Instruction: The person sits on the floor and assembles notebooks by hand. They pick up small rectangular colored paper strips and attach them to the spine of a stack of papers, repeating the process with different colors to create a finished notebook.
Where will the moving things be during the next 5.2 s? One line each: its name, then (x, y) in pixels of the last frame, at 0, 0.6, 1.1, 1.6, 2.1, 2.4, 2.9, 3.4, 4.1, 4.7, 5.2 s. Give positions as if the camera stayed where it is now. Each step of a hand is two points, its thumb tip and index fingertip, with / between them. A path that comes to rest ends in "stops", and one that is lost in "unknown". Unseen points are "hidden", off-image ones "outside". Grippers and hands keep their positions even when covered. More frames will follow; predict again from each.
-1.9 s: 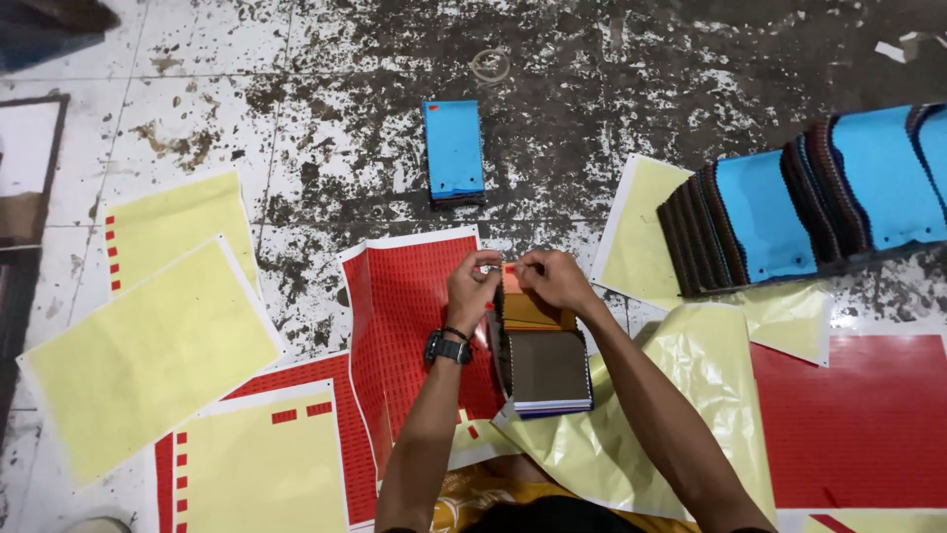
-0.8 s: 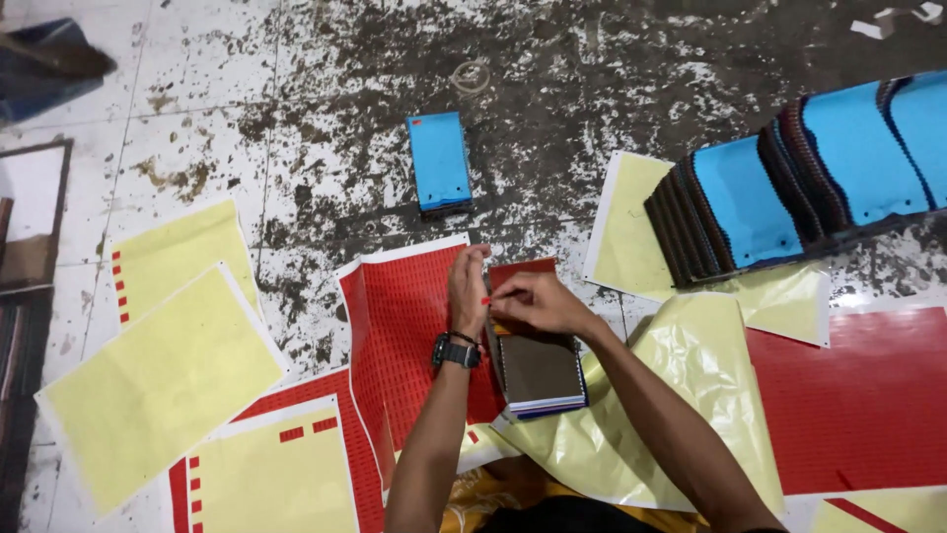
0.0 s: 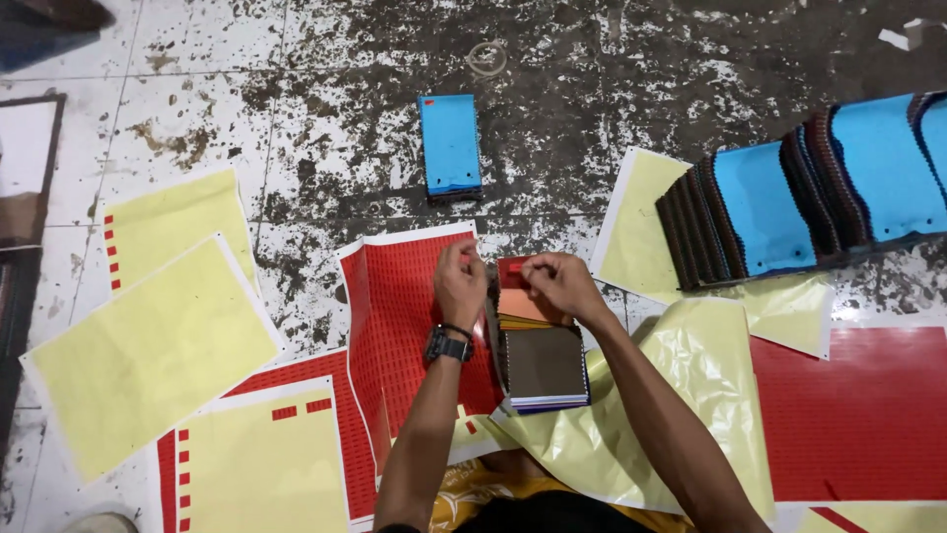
left hand: (477, 259)/(480, 245) (494, 278)/(505, 272) (488, 279)/(502, 268) (493, 267)/(518, 272) (495, 271)/(510, 278) (488, 265)/(503, 271) (497, 266)/(520, 268) (512, 278)/(518, 277) (755, 396)/(762, 355) (712, 408)/(730, 373) (734, 385)/(729, 380)
right hand: (526, 277)/(521, 274) (516, 276)/(514, 271) (527, 256)/(529, 259) (535, 313)/(540, 302) (534, 318)/(509, 288) (538, 293)/(523, 261) (553, 384)/(542, 377) (532, 400)/(547, 378) (738, 371)/(735, 366) (721, 386)/(737, 383) (733, 399)/(747, 381)

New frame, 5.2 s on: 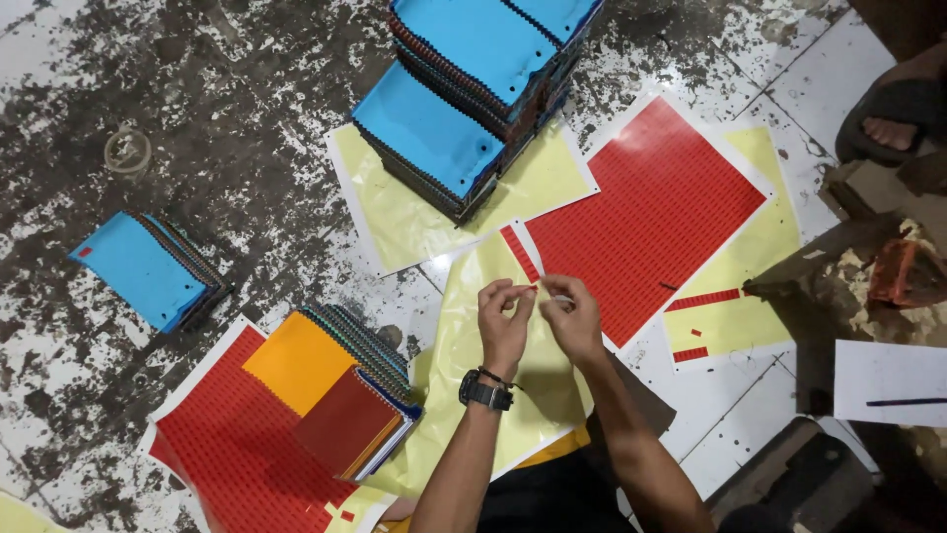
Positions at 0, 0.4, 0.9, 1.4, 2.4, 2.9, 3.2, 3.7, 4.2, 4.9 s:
small red sticker: hidden hidden hidden hidden (524, 277) (515, 284) (510, 289) (510, 290) (510, 292) (493, 293)
small red sticker: (530, 287) (517, 275) (511, 269) (503, 262) (480, 253) (468, 252) (459, 253) (449, 258) (458, 258) (459, 261)
small red sticker: hidden hidden hidden (529, 280) (497, 271) (498, 275) (494, 273) (493, 278) (496, 281) (484, 279)
left hand: (531, 293)/(528, 289) (525, 298)/(516, 275) (532, 292)/(512, 269) (530, 294)/(499, 261) (518, 287)/(480, 251) (515, 288)/(483, 259) (495, 278)/(467, 256) (451, 276)/(446, 258) (457, 277)/(454, 259) (445, 282)/(457, 260)
right hand: (542, 302)/(544, 276) (535, 283)/(541, 277) (538, 288)/(545, 270) (535, 294)/(536, 278) (533, 277)/(529, 276) (518, 264)/(526, 256) (523, 263)/(528, 262) (508, 276)/(524, 265) (521, 261)/(526, 257) (505, 301)/(509, 285)

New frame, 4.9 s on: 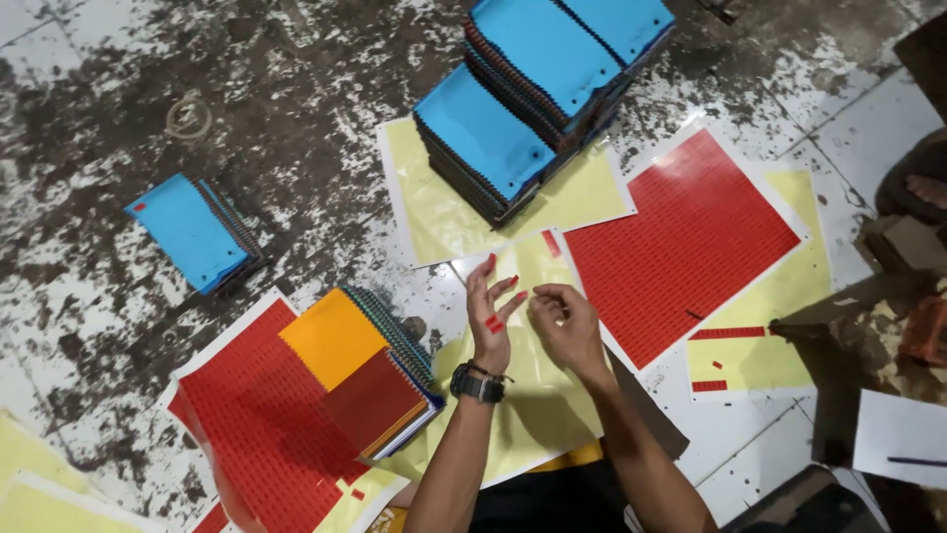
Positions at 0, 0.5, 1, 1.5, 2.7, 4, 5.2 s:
small red sticker: (521, 296) (422, 325) (315, 325) (303, 327) hidden hidden hidden
small red sticker: (491, 261) (400, 293) hidden hidden hidden hidden hidden
small red sticker: (496, 326) (416, 382) hidden hidden hidden hidden (298, 390)
small red sticker: (490, 320) hidden hidden hidden hidden hidden (300, 350)
left hand: (476, 279)/(489, 260) (389, 324)/(425, 317) (277, 370)/(272, 354) (288, 362)/(289, 351) (290, 365)/(266, 331) (295, 348)/(303, 329) (292, 355)/(275, 332)
right hand: (532, 305)/(537, 290) (440, 327)/(431, 325) (326, 327)/(324, 324) (315, 330)/(310, 329) (329, 332)/(329, 329) (320, 330)/(320, 320) (311, 349)/(307, 343)

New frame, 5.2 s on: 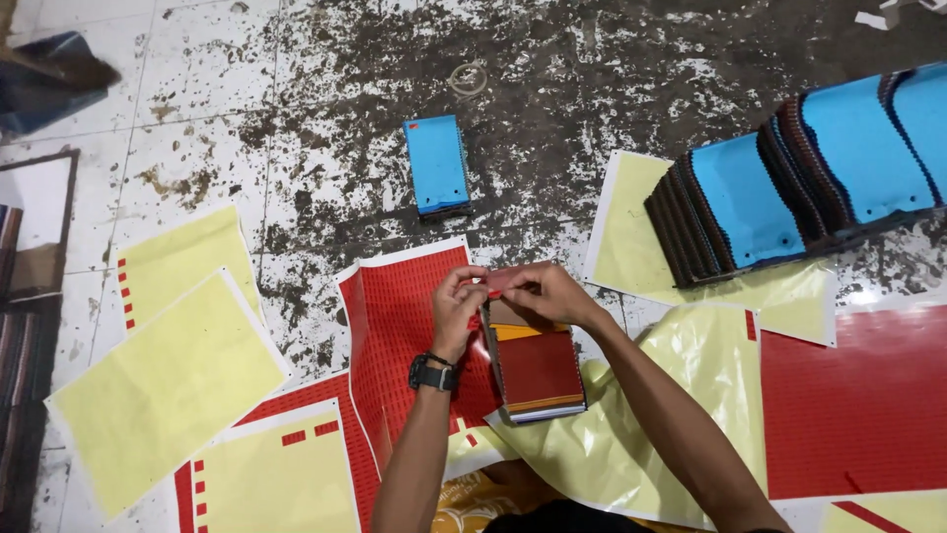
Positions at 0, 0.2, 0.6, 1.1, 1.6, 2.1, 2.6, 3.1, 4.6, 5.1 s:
left hand: (485, 294)/(483, 268) (485, 294)/(483, 269) (480, 301)/(480, 277) (478, 295)/(492, 285) (458, 301)/(467, 279) (477, 302)/(475, 273) (474, 298)/(481, 277) (482, 300)/(494, 286) (472, 274)/(475, 266) (475, 295)/(480, 286)
right hand: (504, 297)/(501, 292) (501, 296)/(499, 293) (506, 293)/(504, 295) (504, 292)/(505, 287) (511, 279)/(515, 278) (508, 301)/(504, 291) (508, 292)/(504, 290) (504, 293)/(503, 287) (506, 297)/(501, 295) (506, 283)/(507, 283)

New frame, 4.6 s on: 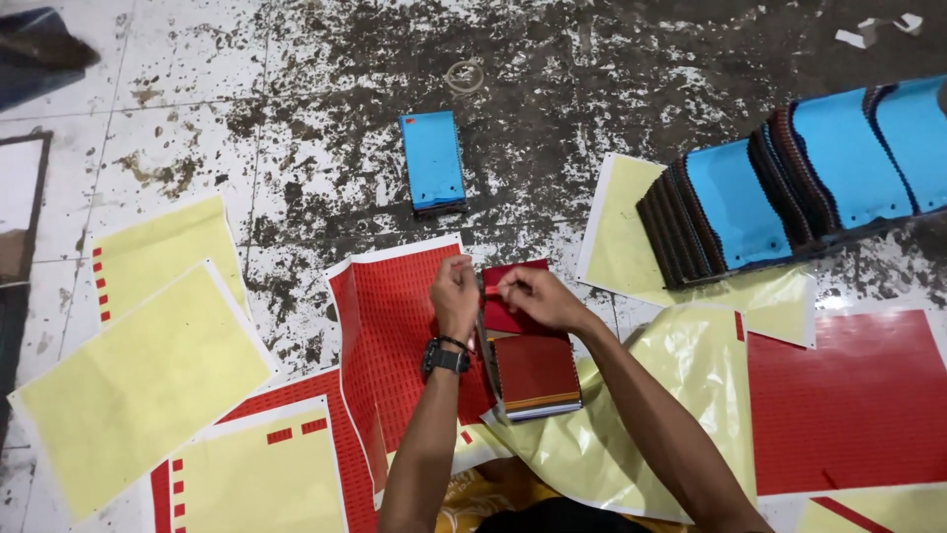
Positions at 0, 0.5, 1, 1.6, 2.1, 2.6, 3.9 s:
left hand: (469, 269)/(473, 262) (472, 291)/(477, 282) (482, 295)/(495, 283) (466, 282)/(472, 271) (474, 252)/(492, 250) (467, 281)/(466, 261) (490, 283)/(475, 265)
right hand: (504, 293)/(498, 292) (503, 280)/(503, 280) (509, 280)/(504, 263) (501, 274)/(505, 275) (493, 304)/(488, 298) (501, 286)/(495, 286) (513, 278)/(515, 276)

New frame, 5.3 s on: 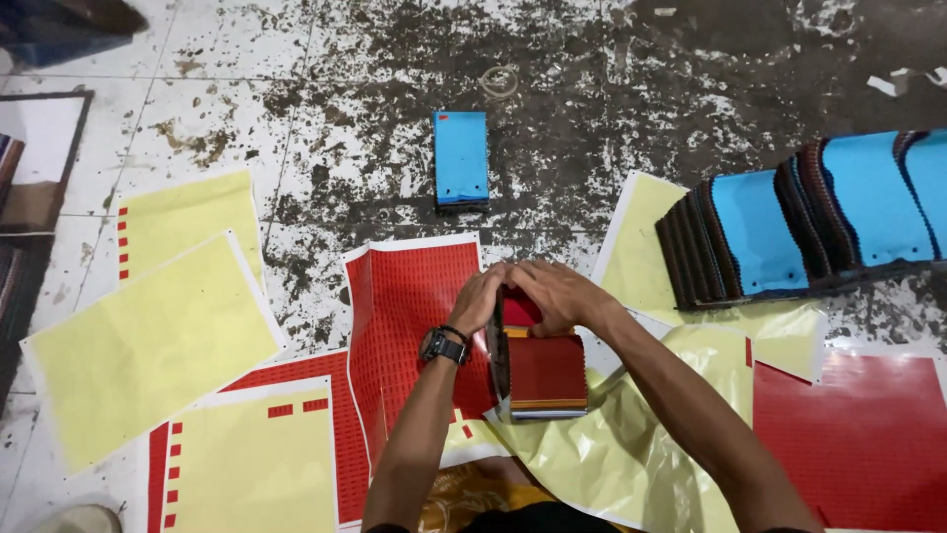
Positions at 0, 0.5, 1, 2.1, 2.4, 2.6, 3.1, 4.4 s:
glossy yellow sticker backing sheet: (666, 426) (666, 426) (666, 426) (666, 426) (661, 447) stops
left hand: (500, 273)/(519, 283) (498, 270)/(509, 257) (509, 293)/(509, 266) (738, 390)/(758, 374) (739, 410)/(730, 365) (728, 406)/(727, 368) (721, 398)/(721, 376) (721, 381)/(708, 359)
right hand: (532, 337)/(517, 291) (532, 287)/(525, 276) (547, 387)/(541, 386) (750, 375)/(747, 360) (740, 382)/(736, 378) (731, 383)/(737, 383) (734, 380)/(739, 383) (726, 375)/(730, 376)

